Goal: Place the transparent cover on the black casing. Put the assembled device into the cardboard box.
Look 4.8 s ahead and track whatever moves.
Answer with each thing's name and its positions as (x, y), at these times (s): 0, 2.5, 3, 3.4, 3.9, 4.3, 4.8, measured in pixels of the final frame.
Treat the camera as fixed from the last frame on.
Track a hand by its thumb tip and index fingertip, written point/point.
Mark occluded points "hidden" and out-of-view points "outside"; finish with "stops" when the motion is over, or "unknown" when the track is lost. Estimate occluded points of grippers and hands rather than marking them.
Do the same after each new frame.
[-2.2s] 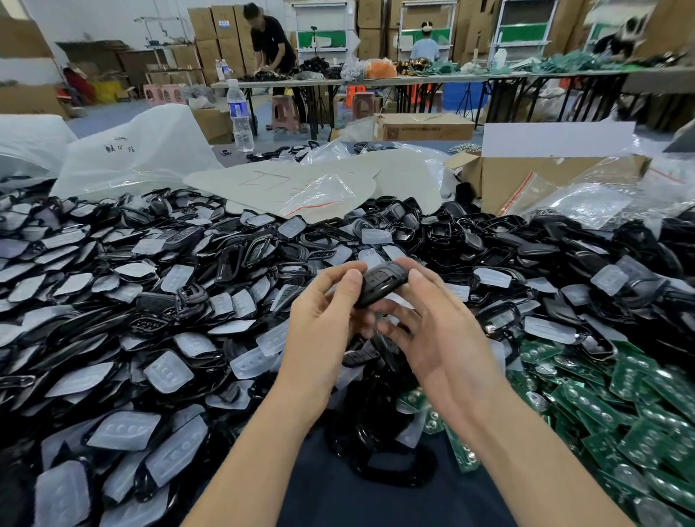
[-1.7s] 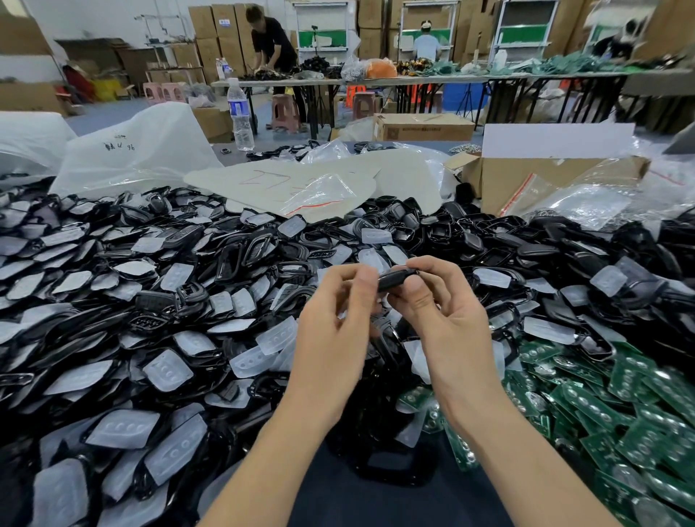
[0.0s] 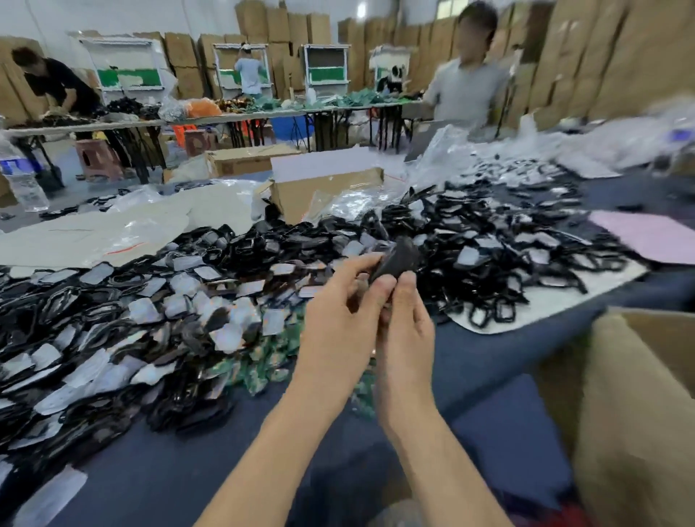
black casing half with translucent cover: hidden hidden hidden hidden hidden (209, 264) (193, 283)
left hand: (386, 279)/(390, 260) (191, 312)/(205, 303) (188, 312)/(203, 300) (160, 294)/(176, 285) (210, 266)/(195, 275) (217, 272)/(189, 256) (211, 282)/(204, 289)
right hand: (403, 273)/(368, 262) (222, 298)/(208, 284) (220, 299)/(211, 291) (220, 300)/(209, 300) (230, 290)/(214, 289) (233, 285)/(215, 284) (198, 280)/(191, 269)

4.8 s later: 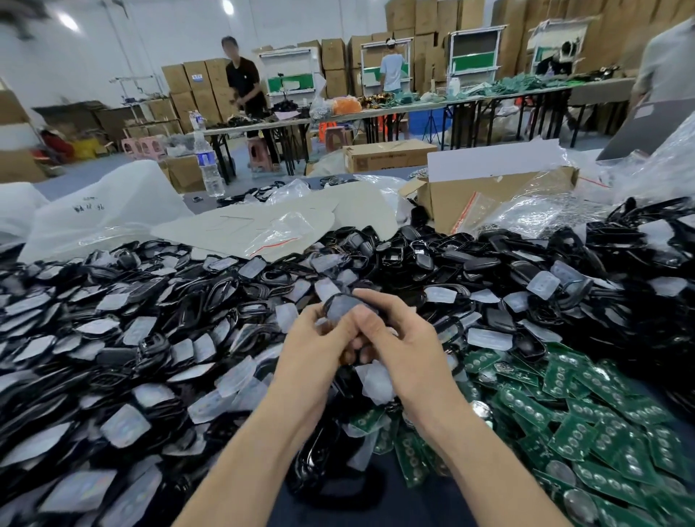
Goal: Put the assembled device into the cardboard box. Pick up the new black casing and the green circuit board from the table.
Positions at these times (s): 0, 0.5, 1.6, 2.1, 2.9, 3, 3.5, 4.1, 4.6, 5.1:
black casing half with translucent cover: (346, 309) (337, 317) (355, 324) (353, 320) (352, 322) (344, 328) (292, 295) (311, 295) (317, 308) (268, 355)
left hand: (366, 309)/(355, 313) (350, 318)/(359, 321) (340, 317)/(344, 311) (333, 314)/(338, 309) (340, 319)/(337, 310) (331, 324)/(330, 314) (148, 341)/(157, 331) (193, 347)/(193, 333) (186, 355)/(167, 335) (275, 345)/(250, 353)
right hand: (355, 309)/(349, 294) (351, 323)/(338, 306) (362, 320)/(352, 306) (370, 316)/(356, 304) (365, 324)/(355, 309) (358, 328)/(345, 315) (300, 301)/(289, 304) (308, 296)/(307, 270) (308, 308)/(293, 289) (273, 347)/(261, 334)

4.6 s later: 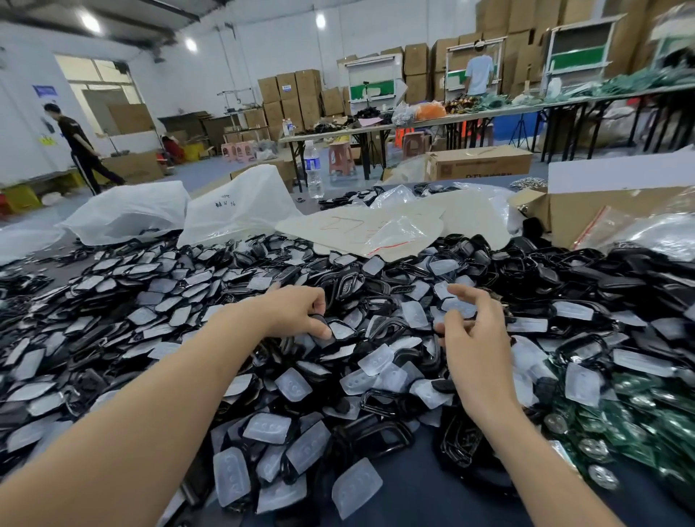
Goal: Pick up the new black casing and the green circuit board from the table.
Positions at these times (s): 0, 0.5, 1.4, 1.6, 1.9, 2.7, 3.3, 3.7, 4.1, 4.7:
black casing half with translucent cover: (460, 308) (423, 343) (497, 449) (489, 458) (474, 494) stops
green circuit board: hidden hidden hidden hidden hidden hidden hidden (548, 355) (451, 304) (435, 295)
left hand: (330, 335)/(317, 315) (432, 335)/(407, 339) (482, 441)/(526, 453) (474, 457)/(507, 467) (458, 478)/(475, 473) (619, 491)/(604, 429) (558, 459)/(594, 430) (545, 351)/(566, 340) (448, 312)/(445, 289) (431, 300)/(433, 291)
right hand: (453, 306)/(444, 288) (443, 336)/(427, 323) (512, 444)/(490, 439) (502, 450)/(486, 450) (518, 452)/(501, 444) (685, 414)/(670, 390) (678, 360)/(668, 333) (644, 319)/(634, 296) (565, 273)/(559, 254) (535, 280)/(528, 272)

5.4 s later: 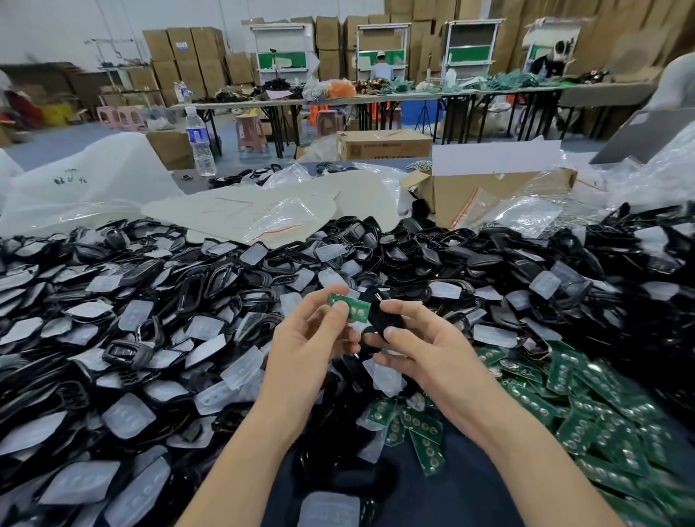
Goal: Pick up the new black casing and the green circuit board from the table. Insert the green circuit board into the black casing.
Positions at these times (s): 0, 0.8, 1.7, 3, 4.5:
green circuit board: (350, 308) (364, 318) (367, 321) (365, 319) (381, 329)
black casing half: (383, 319) (374, 314) (373, 318) (370, 316) (382, 330)
left hand: (345, 305)/(354, 289) (359, 313)/(355, 305) (362, 316)/(359, 306) (362, 315)/(351, 305) (363, 323)/(364, 297)
right hand: (385, 331)/(377, 309) (378, 334)/(374, 305) (376, 337)/(370, 311) (371, 335)/(370, 311) (372, 331)/(379, 325)

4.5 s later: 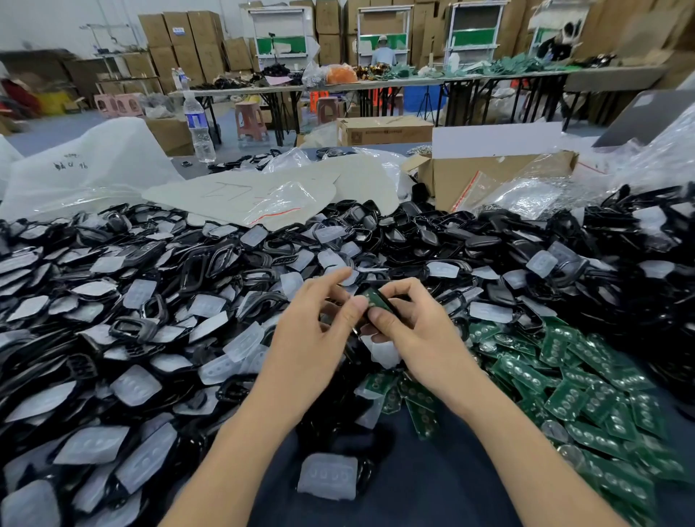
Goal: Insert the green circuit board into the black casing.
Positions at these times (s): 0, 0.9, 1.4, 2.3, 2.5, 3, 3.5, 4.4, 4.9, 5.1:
black casing half with translucent cover: (331, 476) (338, 469) (344, 284) (361, 288) (365, 291) (339, 277) (328, 274) (356, 281) (360, 287) (359, 289)
green circuit board: (378, 303) (384, 302) (389, 293) (397, 298) (398, 299) (389, 294) (385, 297) (394, 291) (388, 298) (386, 297)
black casing half: (379, 304) (384, 306) (389, 299) (397, 301) (398, 302) (389, 296) (387, 298) (394, 294) (389, 299) (387, 298)
left hand: (360, 297)/(361, 271) (333, 460)/(334, 456) (345, 279)/(342, 280) (358, 288)/(359, 286) (363, 290)/(363, 287) (340, 278)/(334, 276) (328, 273)/(320, 270) (358, 283)/(356, 278) (361, 289)/(357, 281) (361, 293)/(355, 286)
right hand: (369, 305)/(375, 299) (379, 306)/(382, 289) (383, 296)/(385, 269) (372, 289)/(366, 275) (375, 290)/(370, 282) (375, 298)/(368, 272) (371, 305)/(366, 278) (377, 292)/(369, 283) (374, 300)/(366, 303) (371, 301)/(365, 298)

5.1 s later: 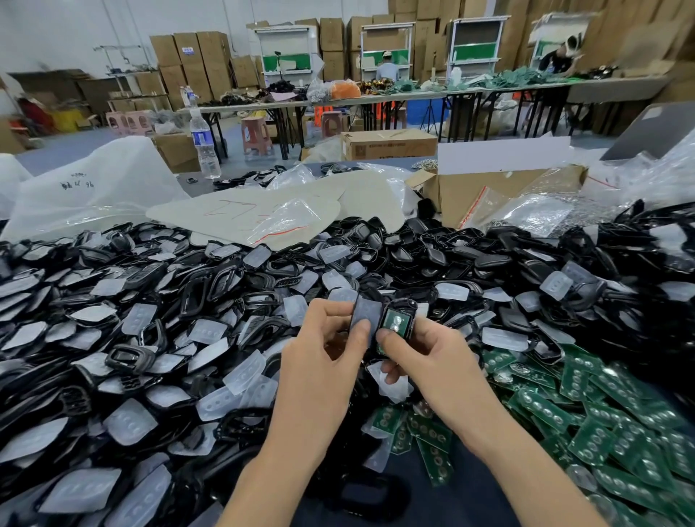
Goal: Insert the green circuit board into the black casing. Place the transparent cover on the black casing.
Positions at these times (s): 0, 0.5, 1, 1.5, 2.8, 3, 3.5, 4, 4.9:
black casing half with translucent cover: (366, 317) (370, 320) (375, 324) (384, 327) (383, 336) (382, 337) (389, 328) (405, 310) (403, 324)
black casing half: (395, 327) (392, 330) (394, 330) (397, 322) (392, 326) (392, 327) (396, 319) (408, 316) (403, 315)
left hand: (368, 321)/(362, 315) (370, 330)/(366, 324) (374, 332)/(374, 324) (372, 339)/(386, 321) (388, 342)/(375, 342) (388, 342)/(376, 345) (395, 340)/(386, 327) (379, 315)/(407, 330) (382, 326)/(384, 325)
right hand: (379, 329)/(372, 327) (377, 328)/(369, 332) (383, 328)/(368, 333) (381, 323)/(371, 327) (395, 302)/(366, 319) (394, 305)/(367, 321) (403, 297)/(371, 320) (396, 306)/(370, 308) (408, 314)/(398, 302)

